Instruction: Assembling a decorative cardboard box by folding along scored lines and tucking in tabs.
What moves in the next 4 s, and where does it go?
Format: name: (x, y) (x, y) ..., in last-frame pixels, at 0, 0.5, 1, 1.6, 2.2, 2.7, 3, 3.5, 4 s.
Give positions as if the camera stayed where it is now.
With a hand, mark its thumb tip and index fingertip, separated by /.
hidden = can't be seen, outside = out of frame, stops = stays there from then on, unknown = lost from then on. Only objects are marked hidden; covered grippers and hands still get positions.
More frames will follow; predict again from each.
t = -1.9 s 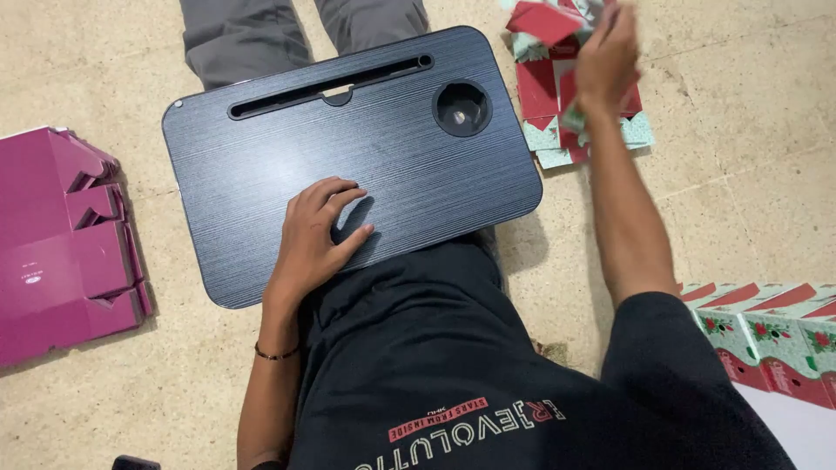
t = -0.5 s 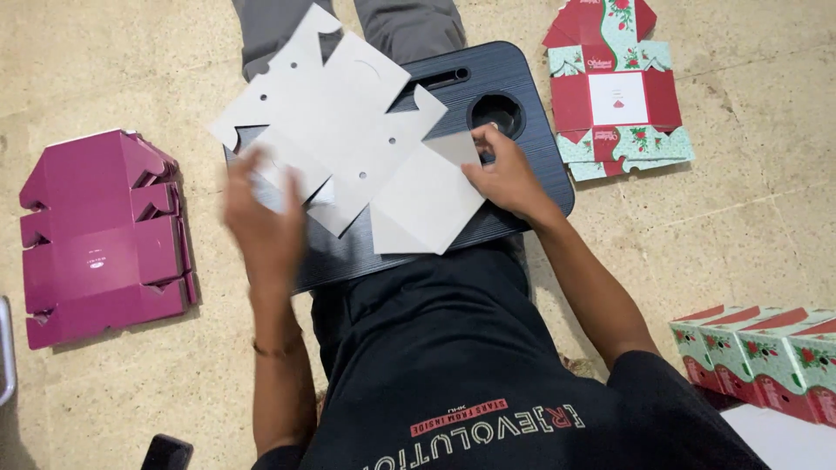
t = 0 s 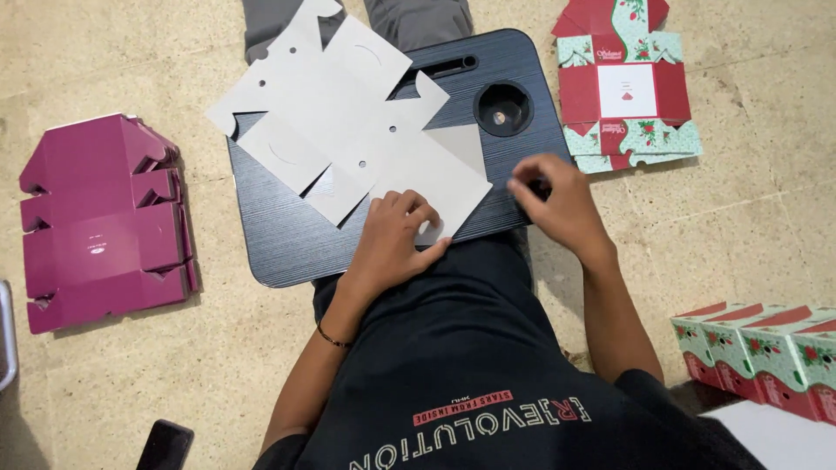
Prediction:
left hand: (450, 242)/(434, 229) (434, 230)/(437, 205) (430, 225)/(433, 191) (431, 227)/(430, 192) (432, 225)/(432, 195) (431, 225)/(432, 195) (427, 220)/(432, 195) (422, 216)/(431, 196) (422, 215)/(432, 195)
right hand: (508, 181)/(512, 172) (458, 191)/(472, 187) (468, 183)/(494, 185) (439, 220)/(466, 214) (439, 222)/(468, 219) (461, 196)/(485, 198) (444, 213)/(471, 210) (449, 214)/(476, 211) (471, 172)/(495, 177)

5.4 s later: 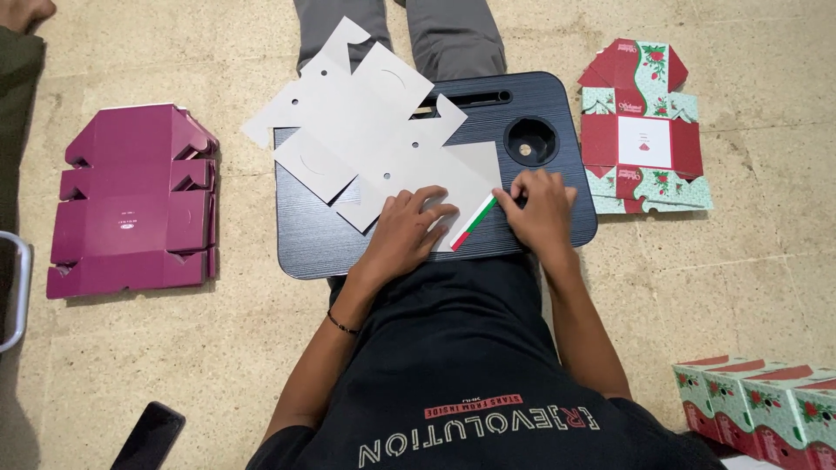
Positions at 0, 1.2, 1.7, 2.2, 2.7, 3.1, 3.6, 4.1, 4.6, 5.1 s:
red and mint floral cardboard box blank: (375, 138) (378, 136) (376, 138) (375, 137) (375, 139) (389, 147) (438, 159) (427, 160) (428, 164) (391, 168)
left hand: (444, 227)/(454, 211) (445, 226)/(456, 211) (445, 226)/(456, 211) (445, 227)/(454, 211) (466, 239)/(452, 238) (478, 218)/(474, 227) (427, 202)/(418, 174) (415, 195)/(414, 160) (445, 201)/(441, 176) (421, 192)/(413, 161)
right hand: (492, 197)/(514, 202) (455, 242)/(480, 242) (467, 227)/(493, 230) (486, 197)/(509, 188) (477, 202)/(501, 203) (491, 195)/(498, 224) (530, 150)/(550, 177) (426, 179)/(429, 180) (505, 176)/(514, 165) (459, 208)/(464, 199)

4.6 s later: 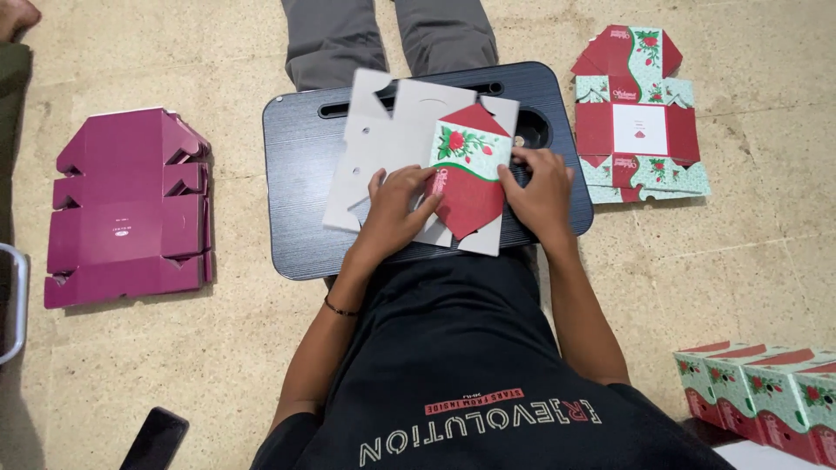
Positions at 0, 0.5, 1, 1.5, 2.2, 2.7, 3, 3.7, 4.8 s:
red and mint floral cardboard box blank: (421, 161) (384, 166) stops
left hand: (439, 197)/(434, 173) (414, 189)/(406, 158) (424, 195)/(410, 157) (425, 195)/(411, 158) (424, 195)/(410, 159) (424, 194)/(410, 159) (425, 194)/(411, 159) (424, 196)/(410, 160) (339, 175)/(293, 158)
right hand: (499, 171)/(508, 158) (454, 204)/(458, 195) (463, 153)/(481, 158) (462, 157)/(482, 158) (457, 198)/(484, 189) (463, 174)/(490, 170) (458, 188)/(485, 178) (458, 186)/(485, 181) (462, 136)/(489, 146)

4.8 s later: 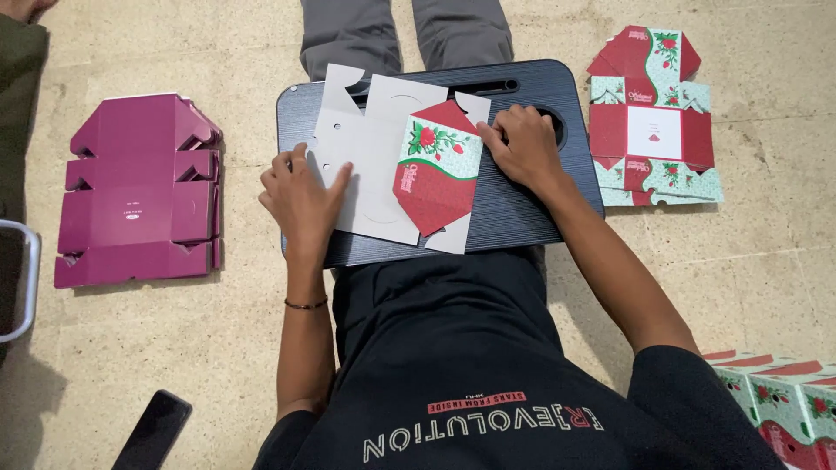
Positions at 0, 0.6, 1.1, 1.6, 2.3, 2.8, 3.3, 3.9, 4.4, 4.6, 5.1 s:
red and mint floral cardboard box blank: (396, 159) (405, 164) (421, 170) (416, 162) (409, 160) (405, 169) stops
left hand: (349, 167)/(304, 148) (355, 152)/(321, 157) (390, 173)/(381, 168) (369, 147)/(367, 116) (465, 172)/(478, 162) (447, 197)/(440, 156) (412, 197)/(428, 155) (454, 219)/(441, 167) (453, 215)/(439, 166) stops
right hand: (474, 132)/(500, 143) (464, 160)/(498, 148) (459, 157)/(490, 163) (453, 173)/(496, 112) (484, 142)/(489, 139) (461, 185)/(478, 178) (457, 175)/(479, 170) (457, 176)/(480, 164) (456, 180)/(481, 169) (456, 204)/(479, 180) (457, 154)/(483, 146)

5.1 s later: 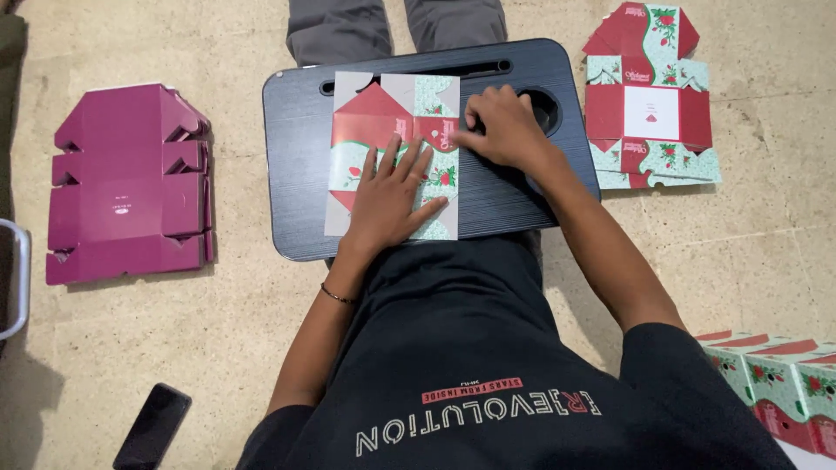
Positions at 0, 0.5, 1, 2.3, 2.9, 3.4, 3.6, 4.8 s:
red and mint floral cardboard box blank: (395, 155) (394, 157) (393, 156) (407, 160) (417, 147) (450, 132) (426, 136) (404, 161)
left hand: (446, 200)/(431, 150) (445, 201)/(428, 150) (445, 201)/(428, 152) (359, 150)/(369, 148) (309, 153)/(300, 128) (328, 160)/(343, 144) (331, 161)/(341, 135) (408, 185)/(369, 145)
right hand: (450, 141)/(477, 131) (444, 137)/(477, 119) (447, 186)/(472, 162) (429, 206)/(466, 141) (485, 206)/(508, 149) (565, 146)/(588, 88) (481, 144)/(497, 98) (454, 184)/(450, 171)

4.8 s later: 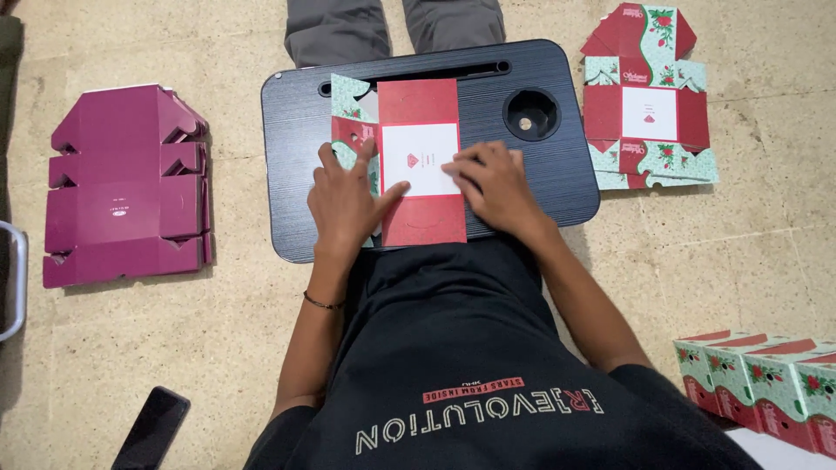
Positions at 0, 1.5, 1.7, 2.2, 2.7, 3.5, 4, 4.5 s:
left hand: (407, 185)/(367, 145) (410, 203)/(371, 140) (409, 203)/(371, 141) (409, 202)/(374, 141) (410, 203)/(372, 141) (410, 204)/(371, 142) (388, 192)/(355, 146) (365, 177)/(362, 148)
right hand: (453, 183)/(448, 170) (454, 139)/(472, 135) (453, 181)/(476, 160) (453, 118)/(478, 118) (451, 177)/(472, 146) (452, 188)/(479, 161) (456, 133)/(479, 133) (458, 155)/(473, 152)

